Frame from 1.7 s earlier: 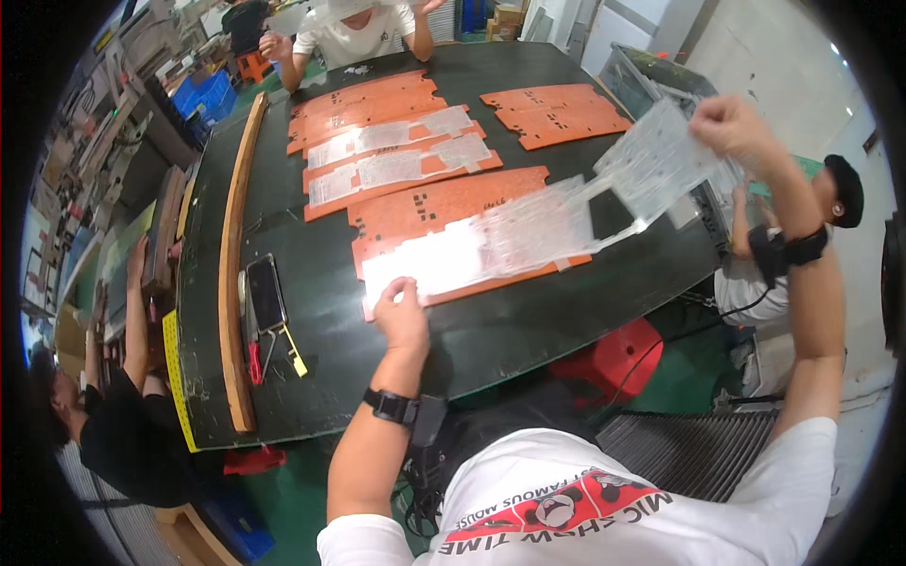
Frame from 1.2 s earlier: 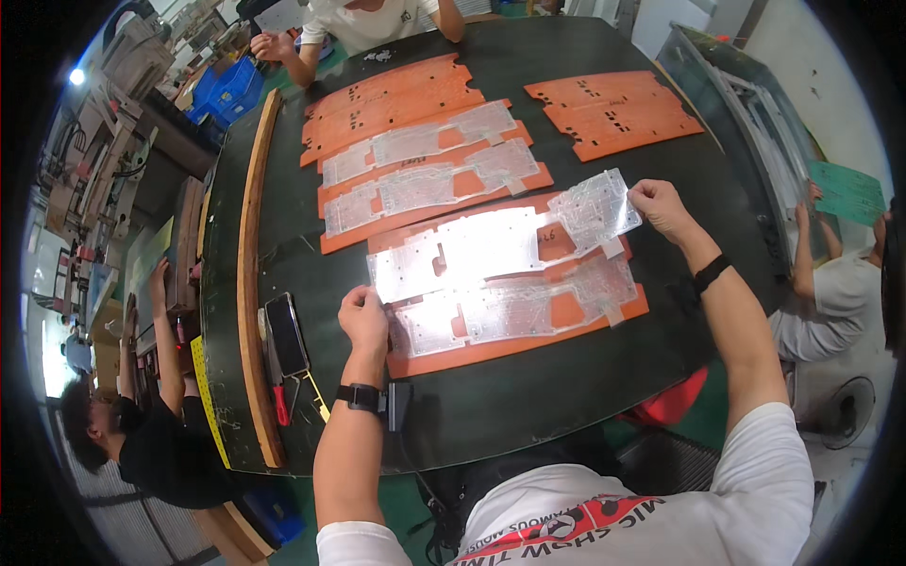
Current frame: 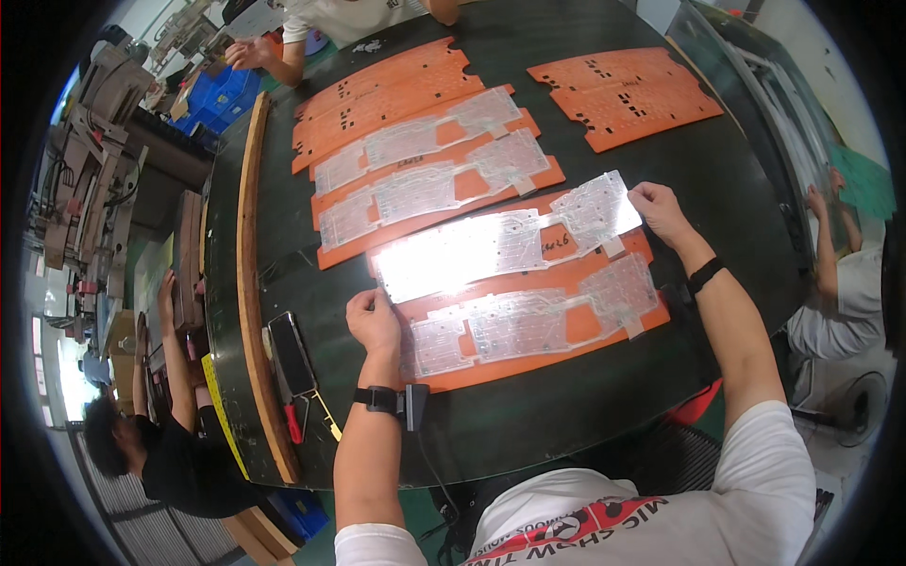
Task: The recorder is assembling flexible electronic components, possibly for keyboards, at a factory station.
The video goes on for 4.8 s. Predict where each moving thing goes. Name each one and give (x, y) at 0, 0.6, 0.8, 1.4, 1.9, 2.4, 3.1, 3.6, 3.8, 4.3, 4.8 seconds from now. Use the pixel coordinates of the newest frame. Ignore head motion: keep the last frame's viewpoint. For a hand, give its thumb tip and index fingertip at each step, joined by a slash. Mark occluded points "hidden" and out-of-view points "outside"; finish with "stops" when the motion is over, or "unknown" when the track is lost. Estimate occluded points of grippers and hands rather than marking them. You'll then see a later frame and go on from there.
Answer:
translucent keyboard membrane sheet: (503, 242) (517, 239) (527, 237) (524, 238) (531, 237) (529, 237) (531, 240) (533, 252) (551, 300) (559, 385) (571, 388)
translucent keyboard membrane sheet: (524, 323) (524, 323) (524, 323) (524, 323) (524, 323) (524, 323) (524, 323) (524, 323) (539, 366) (542, 401) (543, 407)
orange perforated jig board: (514, 286) (514, 286) (514, 286) (514, 286) (514, 286) (514, 286) (514, 286) (527, 289) (541, 329) (550, 383) (556, 386)
left hand: (377, 290)/(374, 293) (435, 288)/(398, 268) (436, 289)/(399, 268) unknown
right hand: (629, 195)/(631, 205) (624, 197)/(626, 203) (622, 199)/(626, 207) (619, 204)/(623, 206) (621, 205)/(626, 207) (619, 209)/(626, 210) (601, 244)/(601, 220) (591, 256)/(595, 220) (608, 293)/(611, 257) (569, 402)/(588, 349) (599, 370)/(626, 322)

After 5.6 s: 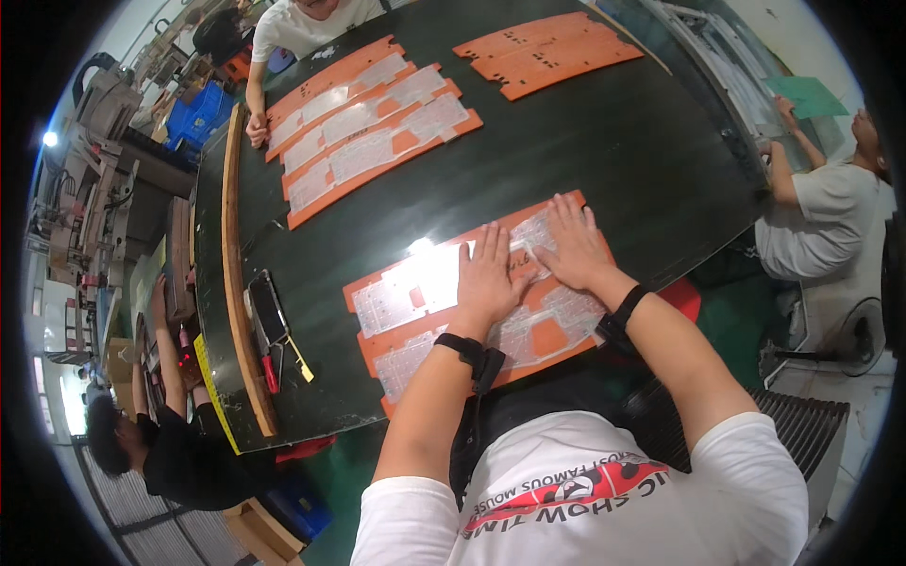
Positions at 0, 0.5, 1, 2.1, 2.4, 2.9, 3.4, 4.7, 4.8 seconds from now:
translucent keyboard membrane sheet: (498, 337) (498, 337) (498, 337) (492, 329) (488, 326) (483, 316) stops
left hand: (532, 272)/(503, 230) (427, 303)/(394, 268) (411, 289)/(372, 268) (453, 386)/(408, 346) (520, 375)/(498, 324) (455, 375)/(420, 331) (425, 382)/(386, 344) (477, 350)/(447, 301) (451, 356)/(417, 313)
right hand: (535, 250)/(555, 203) (534, 245)/(558, 196) (437, 300)/(429, 255) (513, 352)/(510, 298) (567, 317)/(581, 267) (575, 301)/(588, 250) (552, 329)/(556, 277) (556, 293)/(576, 242) (557, 292)/(576, 241)

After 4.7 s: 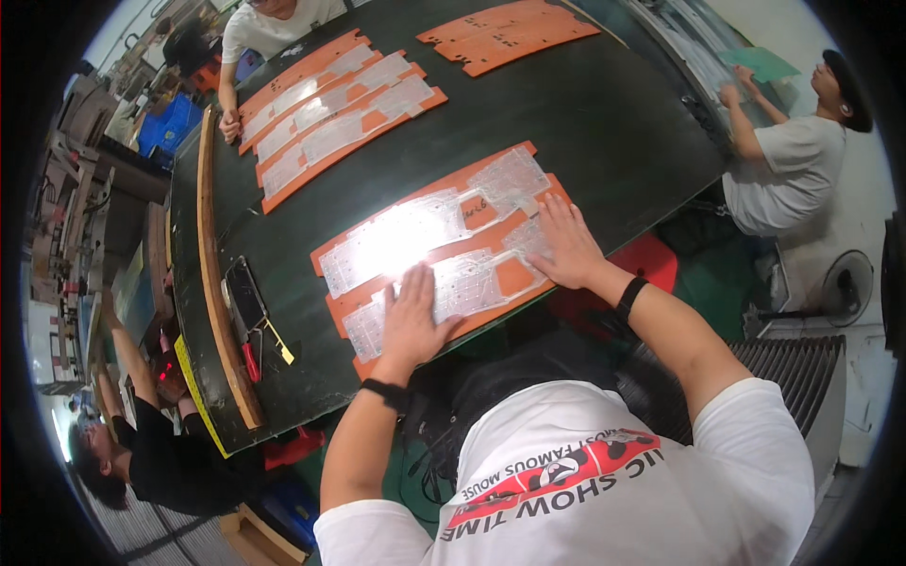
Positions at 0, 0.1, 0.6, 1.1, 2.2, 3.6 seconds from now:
translucent keyboard membrane sheet: (426, 222) (426, 222) (426, 222) (426, 222) (424, 215) (406, 192)
orange perforated jig board: (446, 252) (446, 252) (446, 252) (451, 252) (450, 250) (430, 241)
left hand: (458, 317)/(423, 270) (432, 326)/(395, 284) (467, 305)/(435, 264) (452, 294)/(417, 254) (454, 233)/(412, 203) (370, 340)/(337, 317)
right hand: (532, 254)/(547, 203) (532, 253)/(547, 203) (472, 291)/(470, 243) (563, 195)/(594, 173) (497, 189)/(516, 145) (346, 252)/(361, 247)

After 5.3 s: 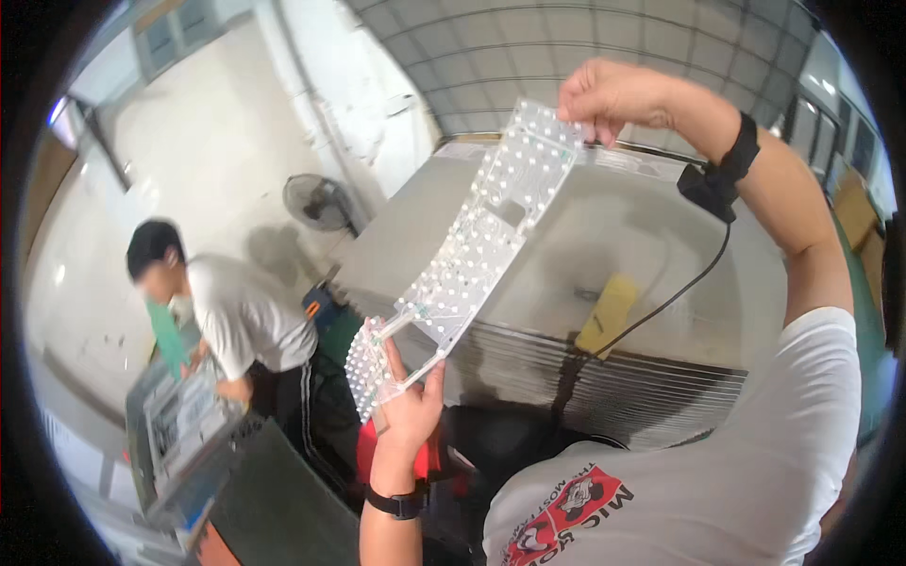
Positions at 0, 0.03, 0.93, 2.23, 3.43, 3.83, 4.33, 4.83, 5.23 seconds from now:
translucent keyboard membrane sheet: (471, 255) (491, 247) (499, 178) (517, 176) stops
translucent keyboard membrane sheet: hidden hidden hidden hidden outside outside (297, 531) (249, 333) (615, 182)
left hand: (436, 359)/(378, 326) (448, 351)/(394, 315) (444, 191)/(433, 171) (293, 308)/(284, 297) outside outside outside/(448, 562) (385, 400)/(323, 383) (585, 254)/(567, 180)
right hand: (555, 107)/(570, 117) (579, 121)/(592, 132) (579, 173)/(578, 181) (562, 104)/(569, 115) outside outside (211, 556)/(207, 539) (219, 64)/(251, 58) (748, 117)/(750, 128)

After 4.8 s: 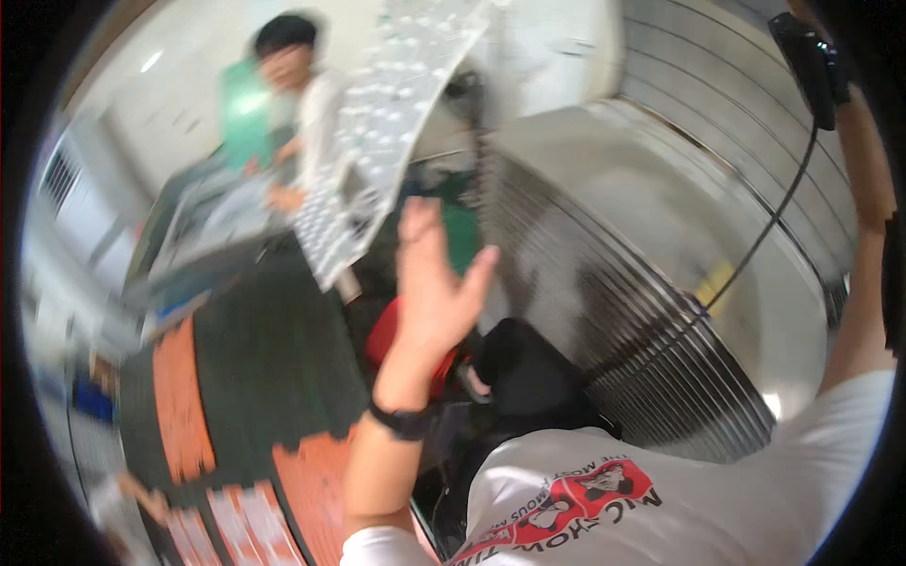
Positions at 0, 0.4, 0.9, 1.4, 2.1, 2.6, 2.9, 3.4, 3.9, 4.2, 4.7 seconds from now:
translucent keyboard membrane sheet: (379, 120) (756, 200) (772, 268) (764, 277) (771, 284) (772, 283) (767, 286) (784, 271) hidden hidden hidden
orange perforated jig board: (323, 495) (323, 495) (323, 495) (323, 495) (323, 495) (323, 495) (323, 495) (323, 495) (323, 495) (354, 548) (377, 534)
left hand: (484, 254)/(429, 203) (718, 233)/(731, 164) (745, 256)/(754, 231) (736, 254)/(732, 241) (735, 245)/(725, 235) (733, 244)/(730, 224) (724, 241)/(713, 225) (690, 223)/(690, 202) (566, 346)/(550, 301) (404, 512)/(373, 501) outside
right hand: outside (868, 222)/(865, 234) (828, 312)/(825, 316) (817, 325)/(816, 328) (821, 334)/(819, 338) (820, 337)/(818, 341) (819, 338)/(817, 341) (832, 297)/(830, 310) (736, 143)/(742, 157) (340, 438)/(345, 386) (418, 510)/(397, 504)

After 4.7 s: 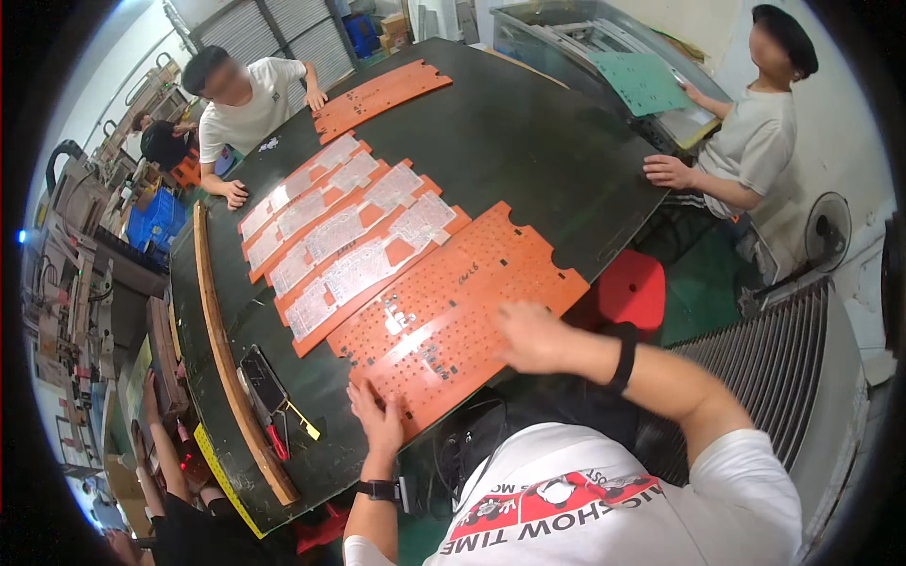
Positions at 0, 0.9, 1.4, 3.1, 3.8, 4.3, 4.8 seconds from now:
orange perforated jig board: (453, 318) (584, 195) (584, 195) hidden hidden hidden hidden
orange perforated jig board: (360, 250) (339, 239) (445, 297) (444, 303) (442, 293) (461, 294) (494, 297)
translucent keyboard membrane sheet: (365, 267) (356, 266) (453, 332) (468, 341) (468, 341) (468, 341) (478, 327)
translucent keyboard membrane sheet: (340, 229) (340, 229) (340, 229) (431, 283) (435, 279) (437, 274) (447, 273)
left hand: (394, 397)/(362, 379) (344, 331)/(306, 322) (459, 377)/(416, 338) (404, 345)/(365, 317) (449, 299)/(417, 268) (361, 327)/(321, 314) (487, 354)/(459, 307)
right hand: (505, 349)/(501, 327) (421, 253)/(419, 215) (527, 334)/(530, 281) (452, 294)/(463, 250) (501, 258)/(519, 213) (533, 230)/(546, 205) (566, 273)/(591, 241)

